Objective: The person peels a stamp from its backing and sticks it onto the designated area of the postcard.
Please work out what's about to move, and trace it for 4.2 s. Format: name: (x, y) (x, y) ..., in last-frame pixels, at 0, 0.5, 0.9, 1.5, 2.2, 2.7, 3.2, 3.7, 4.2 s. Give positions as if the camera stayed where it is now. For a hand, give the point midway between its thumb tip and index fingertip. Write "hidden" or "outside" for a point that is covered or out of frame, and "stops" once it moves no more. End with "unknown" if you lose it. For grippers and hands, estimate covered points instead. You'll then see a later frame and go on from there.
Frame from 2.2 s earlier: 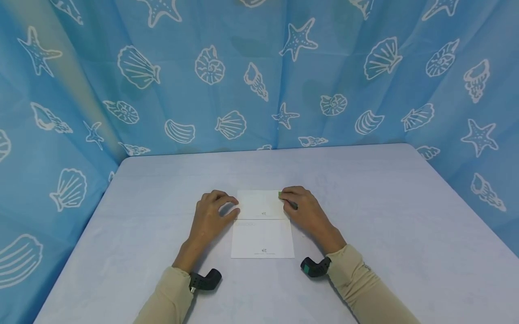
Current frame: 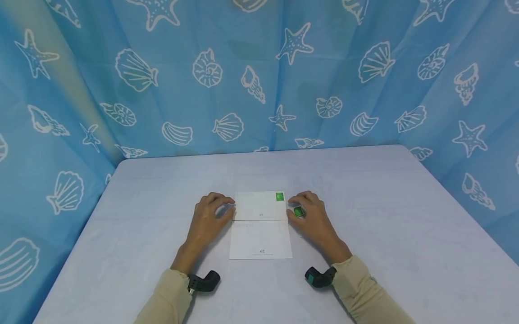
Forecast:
green postage stamp: (298, 212) (298, 212) (299, 212) (300, 211) (299, 212) (299, 218) (295, 225) (290, 233) (286, 237)
left hand: (239, 204) (239, 204) (239, 204) (239, 205) (239, 209) (244, 215) (252, 221) (262, 230) (267, 233)
right hand: (291, 205) (295, 207) (302, 208) (305, 205) (305, 207) (303, 211) (299, 217) (293, 224) (289, 229)

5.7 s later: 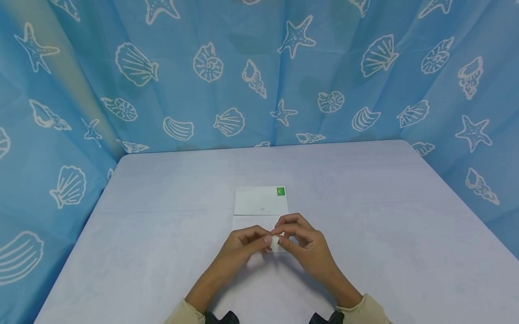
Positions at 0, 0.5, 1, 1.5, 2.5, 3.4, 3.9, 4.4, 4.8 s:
small white stamp backing paper: hidden hidden hidden hidden hidden (278, 233) (283, 226) (298, 222) (309, 220)
right hand: (280, 234) (285, 226) (286, 232) (285, 228) (279, 236) (284, 233) (292, 227) (304, 219) (314, 214)

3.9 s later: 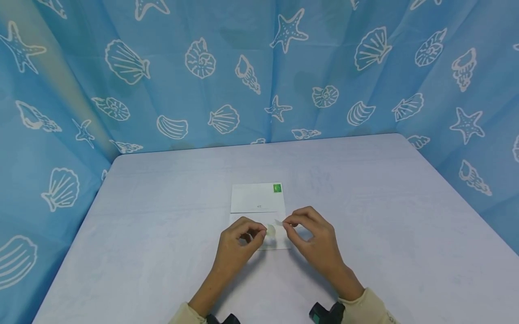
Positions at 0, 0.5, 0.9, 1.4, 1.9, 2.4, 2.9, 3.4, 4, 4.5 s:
small white stamp backing paper: (279, 222) (294, 218) (305, 216) (304, 217) (305, 225) hidden hidden hidden hidden hidden
right hand: (288, 223) (300, 215) (310, 210) (313, 212) (312, 212) (293, 221) (279, 230) (278, 233) (276, 234) (281, 227)

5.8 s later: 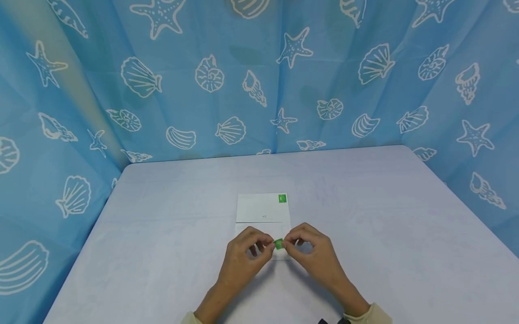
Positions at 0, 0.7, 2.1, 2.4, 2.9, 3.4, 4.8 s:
green postage stamp: (279, 244) (285, 238) (290, 232) (290, 231) (287, 229) stops
left hand: (276, 241) (256, 230) (246, 237) stops
right hand: (286, 240) (291, 235) (297, 229) (296, 228) stops

